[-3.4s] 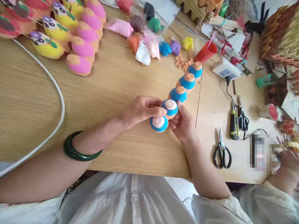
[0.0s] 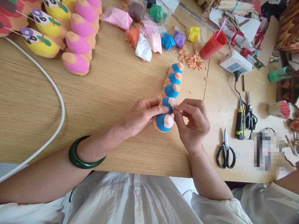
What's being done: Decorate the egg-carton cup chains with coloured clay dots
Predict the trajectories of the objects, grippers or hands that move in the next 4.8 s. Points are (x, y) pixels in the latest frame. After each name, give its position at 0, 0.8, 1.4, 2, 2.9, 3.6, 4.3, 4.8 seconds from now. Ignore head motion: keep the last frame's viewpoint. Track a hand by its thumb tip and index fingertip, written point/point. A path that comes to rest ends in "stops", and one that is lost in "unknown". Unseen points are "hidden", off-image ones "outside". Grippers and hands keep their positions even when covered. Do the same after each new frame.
blue and orange egg-carton cup chain: (171, 91) (175, 98) (175, 99) (175, 92) (177, 93) stops
small pale pink clay piece: (173, 108) (169, 111) (172, 109) (175, 100) (173, 104) (172, 104) (168, 106) hidden
left hand: (175, 108)/(171, 111) (177, 114)/(165, 114) (176, 109)/(167, 116) (172, 100)/(167, 111) (176, 112)/(175, 101) (174, 102)/(174, 98) (172, 102)/(170, 102) (177, 108)/(172, 103)
right hand: (175, 110)/(173, 109) (169, 114)/(169, 111) (188, 105)/(187, 106) (180, 101)/(174, 112) (178, 102)/(172, 109) (175, 105)/(173, 115) (172, 106)/(171, 115) (173, 106)/(171, 115)

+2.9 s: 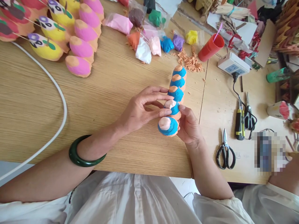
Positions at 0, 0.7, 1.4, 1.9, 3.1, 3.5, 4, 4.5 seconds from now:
blue and orange egg-carton cup chain: (176, 94) (177, 95) (175, 96) (176, 96) (176, 95) (178, 96) (178, 95) (188, 97)
left hand: (175, 112)/(174, 101) (173, 103)/(173, 99) (171, 102)/(169, 102) (176, 108)/(171, 103) (170, 100)/(170, 104) (176, 107)/(175, 104) (175, 111)/(173, 111) (176, 109)/(172, 95)
right hand: (177, 102)/(171, 109) (174, 105)/(172, 115) (171, 106)/(170, 115) (172, 106)/(171, 115) (171, 107)/(170, 114) (175, 108)/(176, 117) (175, 111)/(171, 113) (181, 108)/(178, 113)

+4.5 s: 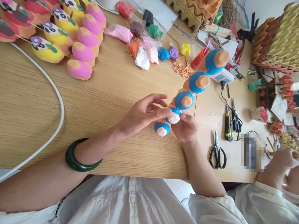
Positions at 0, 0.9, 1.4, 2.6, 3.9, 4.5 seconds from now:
blue and orange egg-carton cup chain: (184, 101) (176, 101) (175, 100) (177, 100) (186, 103) (175, 103)
left hand: (174, 112)/(169, 99) (170, 107)/(171, 106) (172, 119)/(169, 100) (172, 111)/(171, 101) (174, 116)/(178, 99) (173, 112)/(170, 102)
right hand: (178, 111)/(175, 115) (174, 109)/(170, 112) (175, 107)/(169, 110) (177, 107)/(171, 111) (177, 112)/(174, 116) (168, 112)/(166, 116)

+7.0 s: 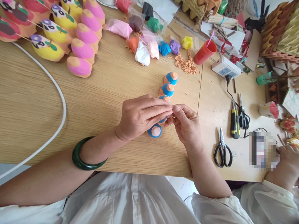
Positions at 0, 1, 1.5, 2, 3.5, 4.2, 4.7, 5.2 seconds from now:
pale pink clay dot: (172, 109) (169, 109) (170, 111) (169, 112) hidden (172, 108) (170, 102) (174, 105)
left hand: (170, 114)/(176, 110) (169, 111)/(175, 109) (171, 112)/(171, 114) (171, 111)/(170, 112) (172, 109)/(180, 106) (171, 109)/(177, 106) (159, 102)/(160, 91) (166, 102)/(164, 94)
right hand: (174, 104)/(170, 112) (171, 107)/(167, 114) (170, 105)/(168, 120) (170, 107)/(168, 117) (175, 106)/(169, 115) (174, 103)/(171, 113) (168, 102)/(167, 100) (165, 108)/(161, 101)

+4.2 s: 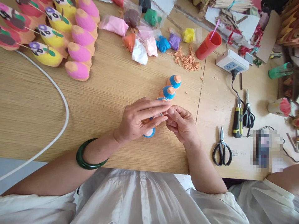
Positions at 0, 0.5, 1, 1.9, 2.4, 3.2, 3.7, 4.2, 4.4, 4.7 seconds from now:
pale pink clay dot: (168, 111) (167, 103) (171, 106) (179, 114) (172, 108) (169, 109) (170, 109) (174, 103) (173, 91) (168, 88)
left hand: (166, 112)/(172, 109) (157, 103)/(158, 91) (163, 103)/(162, 94) (177, 118)/(177, 113) (167, 108)/(173, 105) (168, 110)/(172, 109) (169, 112)/(171, 111) (164, 105)/(169, 104) (156, 97)/(162, 97) (153, 101)/(161, 99)
right hand: (168, 107)/(167, 115) (165, 103)/(164, 101) (162, 108)/(158, 101) (212, 100)/(186, 86) (176, 106)/(166, 108) (172, 105)/(166, 117) (170, 105)/(167, 115) (173, 99)/(173, 105) (171, 90)/(172, 94) (168, 88)/(165, 90)

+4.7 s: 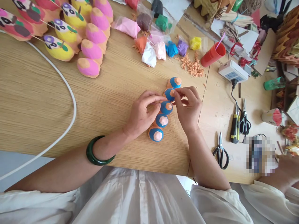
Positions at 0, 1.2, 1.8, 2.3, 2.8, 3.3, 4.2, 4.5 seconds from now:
pale pink clay dot: hidden hidden hidden (143, 119) (156, 106) (175, 111) (180, 103) (172, 104)
left hand: (159, 104)/(167, 102) (159, 105)/(165, 102) (158, 104)/(165, 102) (145, 108)/(147, 110) (156, 107)/(154, 107) (174, 103)/(174, 99) (165, 105)/(162, 103) (167, 115)/(162, 112)
right hand: (174, 92)/(172, 93) (172, 95)/(165, 95) (171, 92)/(168, 93) (176, 103)/(171, 101) (178, 101)/(173, 98) (172, 114)/(169, 105) (178, 103)/(174, 102) (171, 102)/(169, 103)

